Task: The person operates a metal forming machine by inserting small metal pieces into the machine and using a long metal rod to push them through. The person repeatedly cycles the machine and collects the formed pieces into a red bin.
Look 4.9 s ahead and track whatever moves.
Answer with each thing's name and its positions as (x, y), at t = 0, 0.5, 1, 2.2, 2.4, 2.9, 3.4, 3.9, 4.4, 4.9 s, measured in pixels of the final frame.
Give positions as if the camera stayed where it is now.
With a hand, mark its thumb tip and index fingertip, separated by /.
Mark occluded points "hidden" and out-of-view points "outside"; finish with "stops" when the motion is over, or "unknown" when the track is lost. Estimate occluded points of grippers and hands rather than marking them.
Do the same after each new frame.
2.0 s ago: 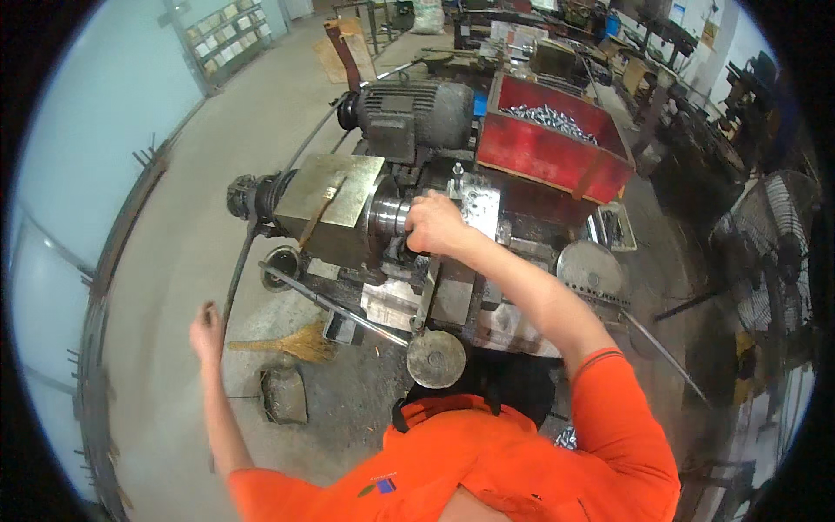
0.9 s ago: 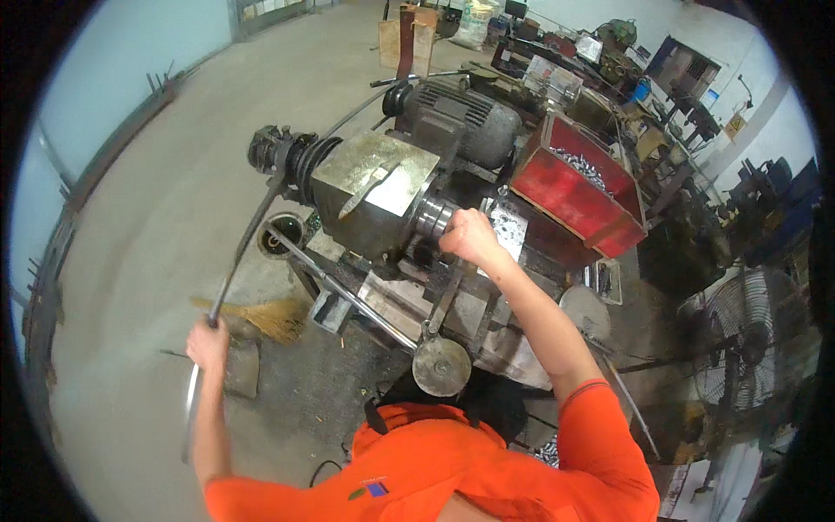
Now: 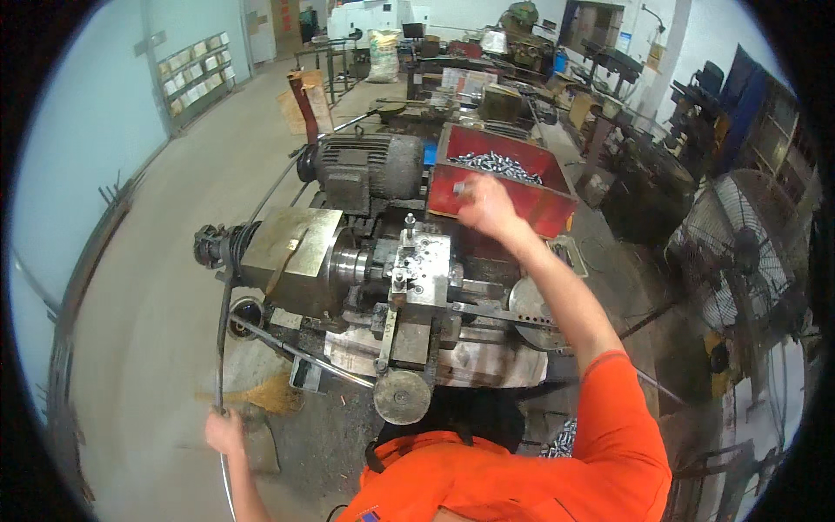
long curved metal lever rod: (221, 365) (221, 406) (221, 406) (221, 406) (221, 406) (221, 406) (222, 386) (209, 384) (183, 350) (197, 358)
steel feed lever on large disc: (648, 378) (648, 378) (648, 378) (648, 378) (648, 378) (648, 378) (648, 378) (648, 378) (648, 378) (630, 369)
small cylindrical metal piece: hidden hidden (569, 433) (448, 353) (435, 356) (405, 344) (377, 268) stops
left hand: (229, 410)/(218, 411) (282, 355)/(275, 342) (342, 345)/(338, 345) (445, 351)/(434, 348) (436, 357)/(427, 360) (402, 354)/(398, 346) (221, 416)/(208, 405) (207, 422)/(202, 423) (190, 368)/(181, 361) (289, 377)/(282, 369)
right hand: (464, 216)/(462, 205) (546, 310)/(543, 297) (566, 439)/(566, 434) (463, 387)/(446, 364) (445, 389)/(432, 369) (431, 369)/(414, 354) (387, 282)/(380, 275) (391, 283)/(385, 276) (410, 291)/(397, 278) (580, 345)/(576, 327)

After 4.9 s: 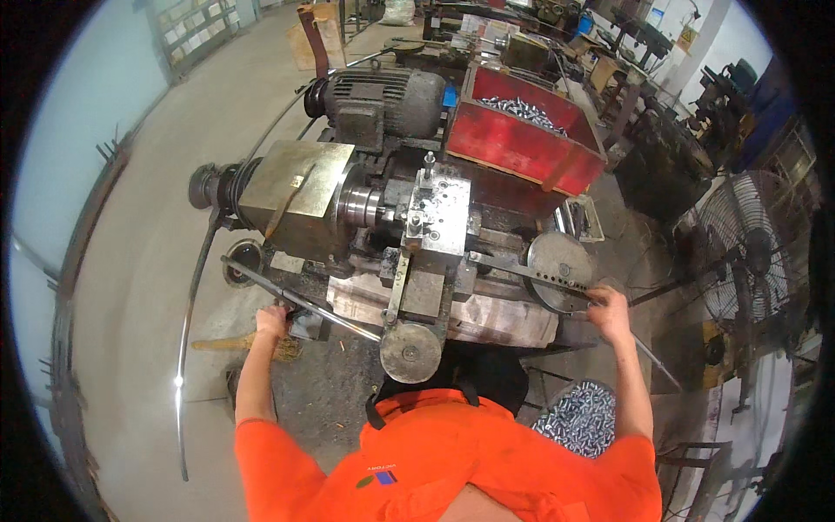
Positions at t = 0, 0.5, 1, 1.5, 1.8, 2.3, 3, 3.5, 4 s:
long curved metal lever rod: (190, 307) (190, 307) (190, 307) (190, 307) (190, 307) (190, 307) (190, 307) (217, 330) (218, 353)
steel feed lever on large disc: (639, 345) (617, 366) (568, 379) (618, 361) (638, 335) (640, 353) stops
steel tool block slide: (438, 213) (436, 212) (421, 210) (428, 212) (440, 212) stops
small cylindrical metal piece: (388, 213) (388, 213) (388, 213) (388, 213) (388, 213) (388, 213) (390, 207) (414, 202) hidden
left hand: (288, 323)/(280, 315) (250, 273)/(254, 282) (263, 274)/(265, 277) (266, 273)/(269, 280) (257, 290)/(261, 293) (310, 326)/(299, 330) (178, 319)/(174, 322) (231, 364)/(219, 369) (315, 302)/(308, 288)
right hand: (594, 311)/(591, 292) (616, 381)/(622, 375) (549, 420)/(548, 409) (615, 381)/(625, 363) (608, 348)/(632, 326) (550, 383)/(554, 369) (401, 224)/(397, 211) (422, 212)/(427, 203) (573, 238)/(567, 211)

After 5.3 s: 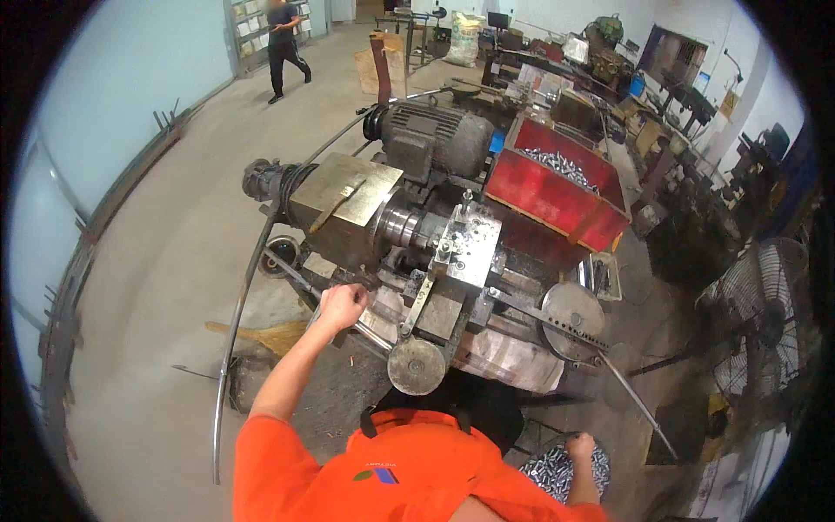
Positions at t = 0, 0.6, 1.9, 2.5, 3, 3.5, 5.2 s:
long curved metal lever rod: (234, 326) (234, 326) (239, 314) (205, 285) (212, 284) stops
small cylindrical metal piece: (571, 442) (472, 328) (422, 236) (432, 241) (418, 239) stops
left hand: (367, 298)/(363, 295) (470, 319)/(469, 344) (229, 346)/(228, 346) (177, 318)/(176, 314) (280, 320)/(273, 316) (300, 318)/(294, 309) (288, 298)/(283, 301)
right hand: (573, 440)/(577, 440) (483, 365)/(472, 339) (425, 251)/(423, 246) (428, 253)/(427, 250) (473, 293)/(467, 271) (631, 406)/(641, 392) (618, 413)/(644, 395)

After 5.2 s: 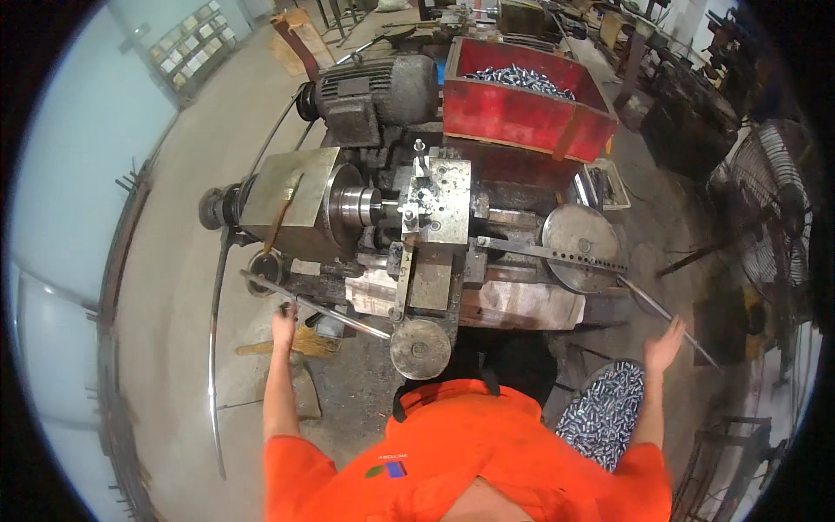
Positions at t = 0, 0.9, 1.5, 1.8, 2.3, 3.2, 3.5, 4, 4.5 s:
long curved metal lever rod: (213, 326) (213, 326) (217, 318) (229, 327) (246, 323) (267, 296) (267, 296) (267, 296) hidden
small cylindrical metal piece: (389, 207) (389, 207) (388, 204) (389, 204) (440, 104) hidden hidden hidden hidden
small cylindrical metal piece: hidden hidden hidden hidden hidden hidden hidden (616, 368) (494, 311)
left hand: (294, 302)/(292, 306) (321, 326)/(316, 316) (220, 347)/(208, 347) (234, 347)/(228, 355) (262, 357)/(250, 361) (344, 278)/(338, 277) (343, 277)/(339, 281) (347, 276)/(339, 281) (427, 291)/(423, 301)
right hand: (657, 336)/(680, 313) (594, 269)/(593, 244) (393, 222)/(397, 211) (396, 224)/(396, 215) (448, 158)/(437, 130) (625, 392)/(626, 384) (603, 385)/(605, 380) (605, 376)/(610, 373) (492, 355)/(494, 334)

